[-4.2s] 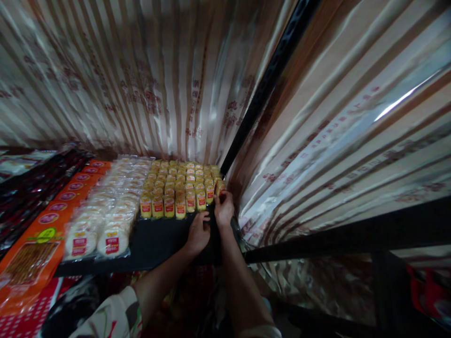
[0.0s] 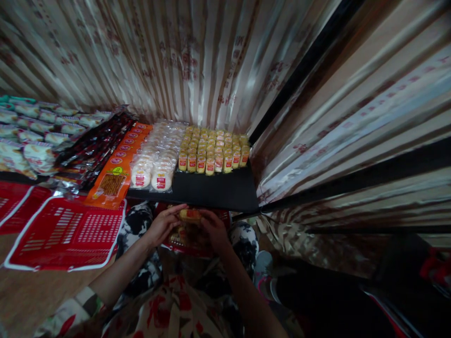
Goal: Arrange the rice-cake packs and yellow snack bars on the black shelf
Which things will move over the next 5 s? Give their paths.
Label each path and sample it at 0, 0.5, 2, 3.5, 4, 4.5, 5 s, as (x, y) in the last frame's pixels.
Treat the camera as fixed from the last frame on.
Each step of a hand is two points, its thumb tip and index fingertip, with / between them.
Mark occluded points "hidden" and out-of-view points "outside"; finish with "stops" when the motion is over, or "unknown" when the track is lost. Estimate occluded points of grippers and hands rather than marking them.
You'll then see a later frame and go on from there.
yellow snack bar with red label: (190, 216) (201, 209) (247, 161) stops
left hand: (181, 219)/(187, 206) (201, 216)/(200, 208) (244, 174)/(245, 168) unknown
right hand: (201, 218)/(199, 212) (211, 203)/(211, 194) (245, 164)/(254, 158) (192, 229)/(188, 228) unknown

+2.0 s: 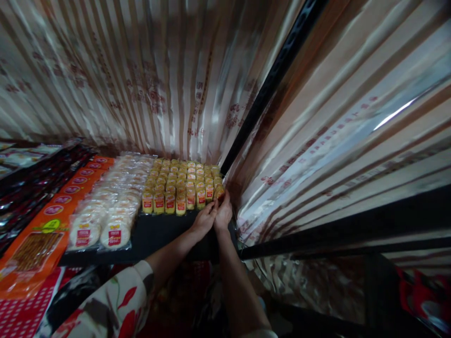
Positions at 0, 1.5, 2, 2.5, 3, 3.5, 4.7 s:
yellow snack bar with red label: hidden hidden hidden hidden (158, 283) (170, 265) (211, 199)
right hand: (217, 199)/(226, 191) (156, 300)/(152, 296) unknown

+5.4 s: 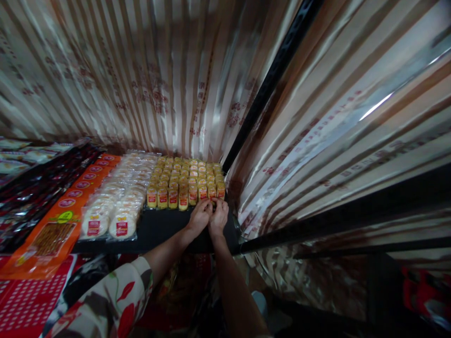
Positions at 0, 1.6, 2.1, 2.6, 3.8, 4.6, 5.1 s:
yellow snack bar with red label: hidden hidden (149, 263) (149, 277) (217, 212) (222, 199) (220, 195)
right hand: (212, 204)/(212, 200) (149, 275)/(145, 275) (150, 269)/(149, 260) (156, 284)/(155, 268) (217, 224)/(220, 212) (222, 210)/(224, 199) (222, 211)/(221, 199)

